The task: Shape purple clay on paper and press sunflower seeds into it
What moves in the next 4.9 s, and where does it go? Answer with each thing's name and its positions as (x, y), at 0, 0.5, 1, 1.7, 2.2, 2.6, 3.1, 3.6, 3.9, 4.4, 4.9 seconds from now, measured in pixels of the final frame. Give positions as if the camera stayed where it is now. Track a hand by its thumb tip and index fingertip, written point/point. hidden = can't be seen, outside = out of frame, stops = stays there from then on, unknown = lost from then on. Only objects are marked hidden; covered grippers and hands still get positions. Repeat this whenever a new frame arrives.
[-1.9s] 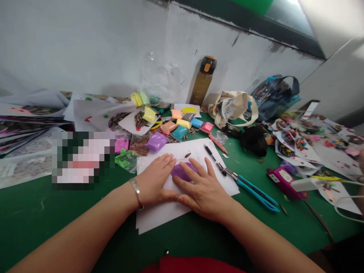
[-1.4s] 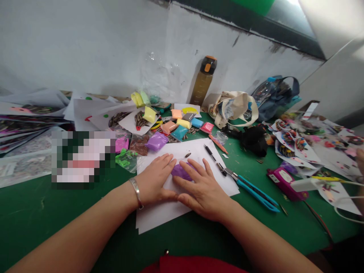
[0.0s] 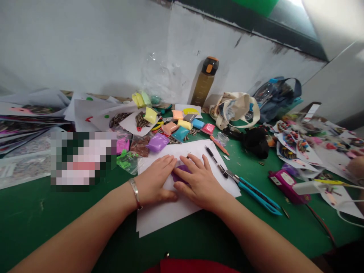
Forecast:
right hand: (177, 184)/(174, 171) (194, 173)/(190, 166) (195, 174)/(189, 162) (195, 177)/(190, 162) (200, 177)/(194, 164) (203, 182)/(196, 168) (204, 185)/(197, 169) (205, 188)/(197, 171) (205, 188)/(197, 173) (183, 212)/(175, 183) (177, 213)/(171, 184)

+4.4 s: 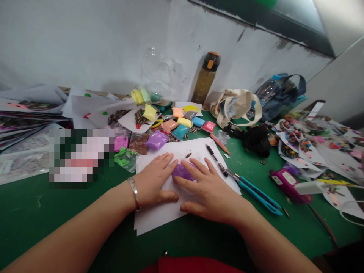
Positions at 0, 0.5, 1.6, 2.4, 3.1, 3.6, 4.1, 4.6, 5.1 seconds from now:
left hand: (176, 199)/(177, 163) (177, 199)/(177, 162) (176, 199)/(177, 162) (176, 196)/(178, 162) (179, 198)/(177, 162) (178, 198)/(178, 162) (172, 190)/(175, 160) stops
right hand: (182, 211)/(174, 182) (175, 212)/(170, 182) (177, 200)/(175, 173) (174, 201)/(171, 173) (176, 194)/(173, 173) (176, 198)/(173, 175) (177, 195)/(173, 173) (182, 188)/(180, 165) (179, 196)/(177, 172)

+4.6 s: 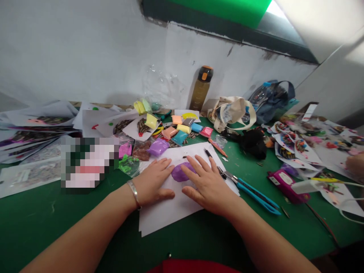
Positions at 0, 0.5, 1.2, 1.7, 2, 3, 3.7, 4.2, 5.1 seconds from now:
right hand: (183, 190)/(180, 169) (181, 198)/(178, 175) (188, 188)/(186, 168) (197, 173)/(195, 161) (192, 181)/(192, 162) (189, 181)/(188, 163) (181, 190)/(179, 170) (179, 190)/(177, 170) (177, 188)/(173, 174)

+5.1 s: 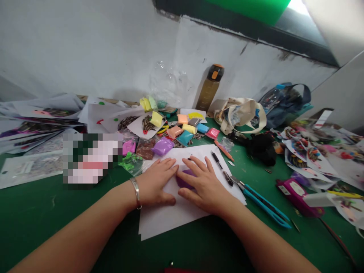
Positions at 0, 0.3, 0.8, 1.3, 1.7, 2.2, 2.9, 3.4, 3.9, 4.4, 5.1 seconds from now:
dark sunflower seed: (192, 159) (192, 159) (191, 158) (186, 169) (182, 172) (183, 171) (183, 170) (184, 168) (196, 167) (204, 162) (208, 161)
right hand: (181, 190)/(177, 175) (199, 163)/(193, 161) (194, 158)/(192, 161) (190, 169)/(184, 170) (186, 171)/(184, 173) (186, 168)/(184, 172) (187, 168)/(185, 171) (186, 168)/(184, 170) (201, 165)/(198, 169) (208, 162)/(204, 164) (191, 200)/(185, 184)

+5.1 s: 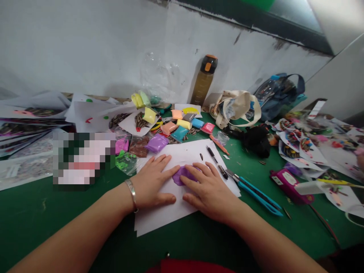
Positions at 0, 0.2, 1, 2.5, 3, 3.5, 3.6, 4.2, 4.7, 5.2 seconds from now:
right hand: (185, 195)/(179, 181) (182, 199)/(177, 178) (175, 197)/(172, 173) (188, 179)/(186, 164) (194, 177)/(191, 165) (190, 189)/(186, 173) (192, 189)/(187, 173) (195, 197)/(191, 174) (193, 206)/(188, 181) (189, 208)/(184, 181)

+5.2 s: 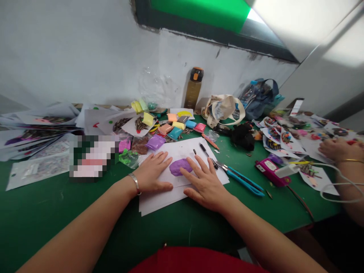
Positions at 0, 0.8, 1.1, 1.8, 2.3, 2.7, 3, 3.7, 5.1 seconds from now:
right hand: (184, 191)/(180, 171) (178, 189)/(173, 168) (173, 187)/(171, 168) (171, 186)/(169, 165) (170, 184)/(169, 166) (173, 180)/(170, 167) (172, 180)/(170, 166) (176, 175)/(174, 161) (179, 185)/(175, 171)

